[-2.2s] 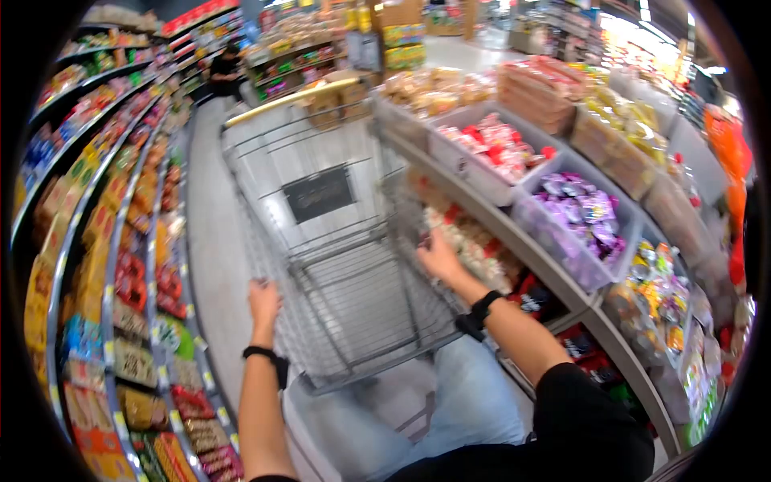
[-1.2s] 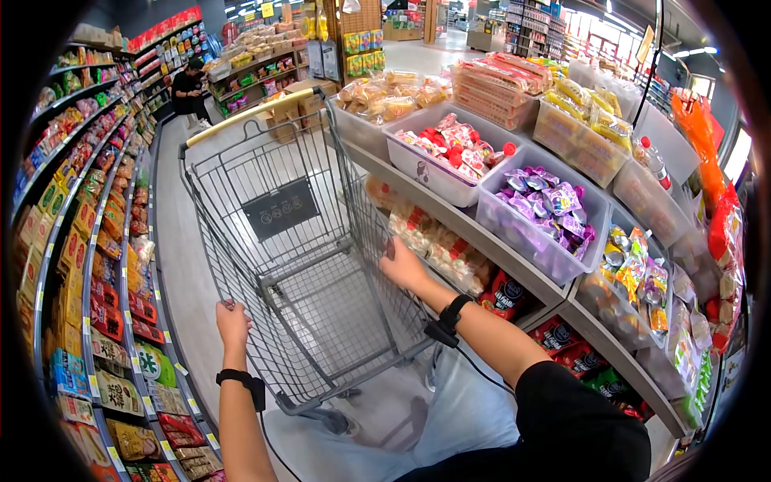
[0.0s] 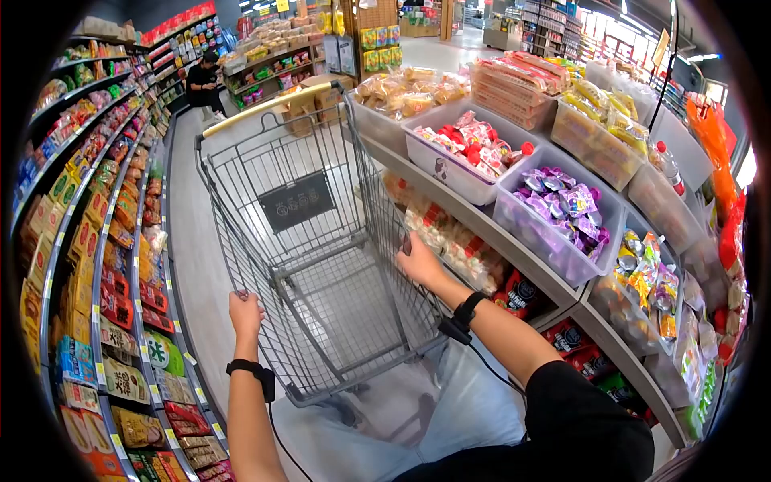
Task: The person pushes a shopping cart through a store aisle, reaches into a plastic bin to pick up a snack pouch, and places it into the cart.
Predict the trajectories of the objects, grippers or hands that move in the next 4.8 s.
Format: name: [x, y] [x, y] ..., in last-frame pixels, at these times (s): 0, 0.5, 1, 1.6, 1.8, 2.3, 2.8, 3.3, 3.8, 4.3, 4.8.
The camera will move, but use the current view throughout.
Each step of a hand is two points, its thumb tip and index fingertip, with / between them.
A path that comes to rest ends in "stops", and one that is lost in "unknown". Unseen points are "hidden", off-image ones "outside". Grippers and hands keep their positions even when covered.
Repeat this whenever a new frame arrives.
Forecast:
right hand: [399, 251]/[407, 239] [398, 250]/[403, 236] [398, 251]/[404, 239] [398, 251]/[404, 240] [400, 249]/[403, 236] [399, 250]/[406, 240] [401, 251]/[408, 238] [401, 251]/[407, 236] [402, 251]/[409, 235] [403, 248]/[427, 219] [400, 253]/[409, 244]

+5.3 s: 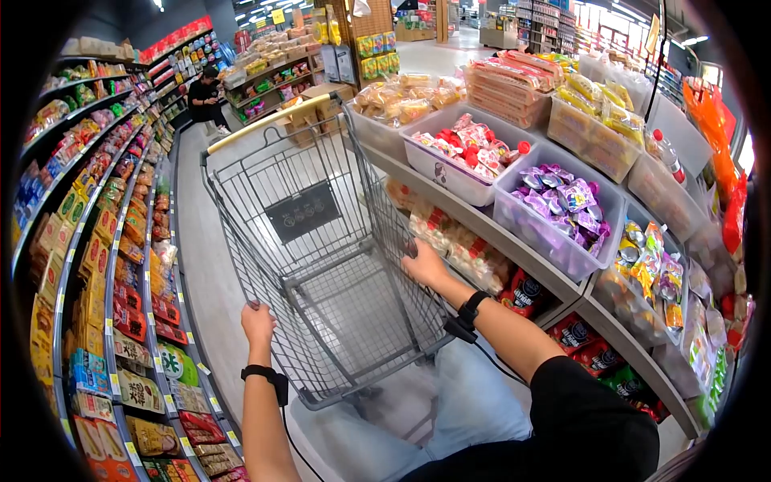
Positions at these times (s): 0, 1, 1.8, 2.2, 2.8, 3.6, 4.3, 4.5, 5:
left hand: [264, 302]/[261, 302] [263, 302]/[254, 296] [262, 302]/[254, 296] [263, 303]/[253, 295] [260, 302]/[239, 296] [261, 302]/[258, 298] [260, 302]/[255, 296] stops

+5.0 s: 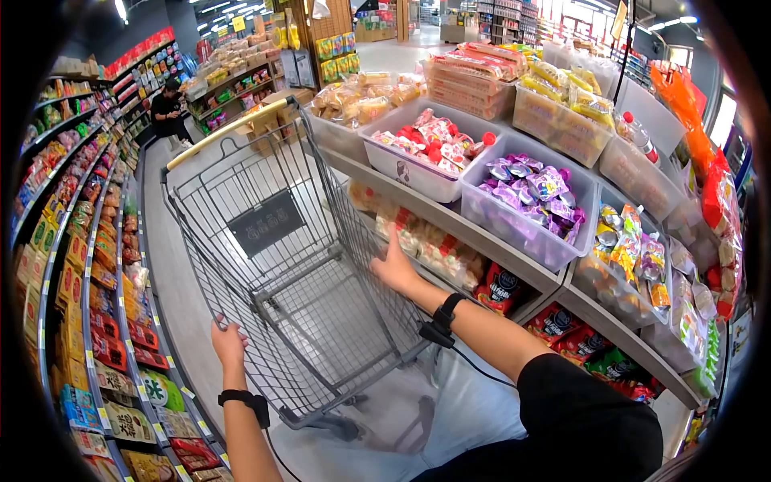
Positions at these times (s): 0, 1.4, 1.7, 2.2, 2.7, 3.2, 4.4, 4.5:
right hand: [376, 254]/[380, 241] [371, 259]/[375, 249] [373, 261]/[379, 244] [372, 260]/[374, 250] [372, 260]/[374, 245] [375, 256]/[392, 221] [372, 257]/[376, 249] [372, 257]/[375, 249]

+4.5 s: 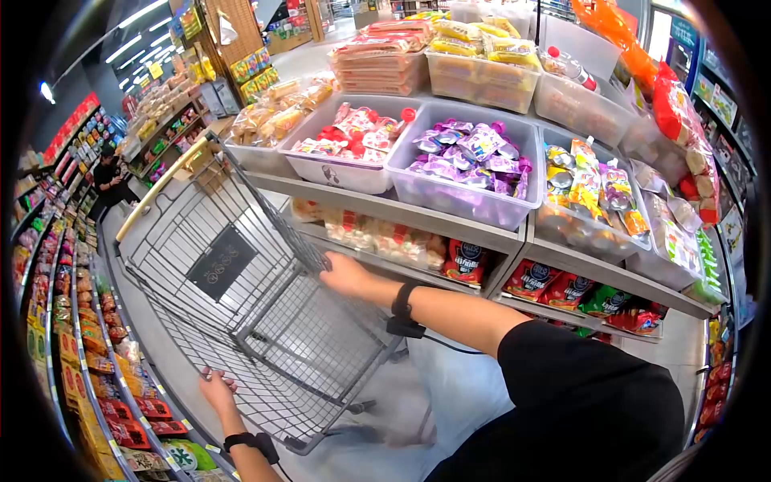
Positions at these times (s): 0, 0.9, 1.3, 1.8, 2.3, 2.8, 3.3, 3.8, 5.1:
gray wire shopping cart: [259, 298] [263, 303] [267, 301] [267, 300] [266, 294] [265, 298] [268, 300] [265, 298] [283, 332]
left hand: [214, 368]/[206, 363] [218, 371]/[210, 368] [219, 372]/[212, 368] [217, 368]/[214, 367] [218, 367]/[214, 365] [220, 368]/[214, 365] [225, 373]/[216, 371] [232, 370]/[221, 367] [484, 452]/[473, 433]
right hand: [322, 269]/[324, 261] [328, 273]/[330, 263] [330, 273]/[333, 261] [329, 267]/[332, 252] [331, 270]/[342, 236] [504, 201]/[500, 170] [533, 194]/[534, 166] [532, 198]/[533, 162] [559, 421]/[560, 424]

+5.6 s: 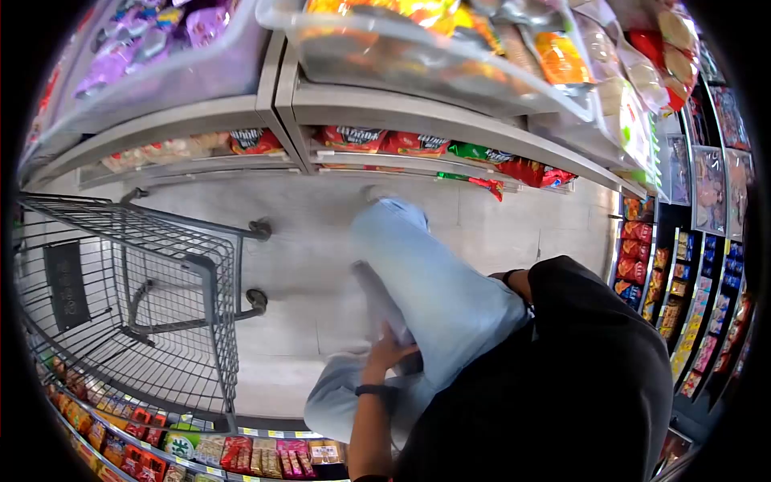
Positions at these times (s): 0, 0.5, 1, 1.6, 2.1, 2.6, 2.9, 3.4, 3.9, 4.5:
gray wire shopping cart: [130, 295] [130, 295] [130, 295] [130, 295] [130, 295] [130, 295] [185, 266] [230, 276] [268, 294] [293, 290]
purple plastic stool: [388, 319] [442, 300] [458, 301] [465, 297] [478, 293] stops
left hand: [419, 346]/[378, 318] [487, 320]/[452, 297] [495, 324]/[462, 307] [516, 312]/[480, 293] [496, 301]/[478, 299] [241, 415]/[217, 434] [237, 377]/[233, 381] [397, 367]/[380, 371] [479, 351]/[466, 358] [486, 348]/[477, 356]
right hand: [444, 306]/[446, 306] [473, 277]/[472, 278] [521, 258]/[518, 258] [522, 262]/[519, 264] [528, 250]/[523, 252] [524, 248]/[521, 251] [546, 247]/[542, 250] [622, 286]/[613, 280] [709, 353]/[717, 368] [708, 351]/[717, 364]

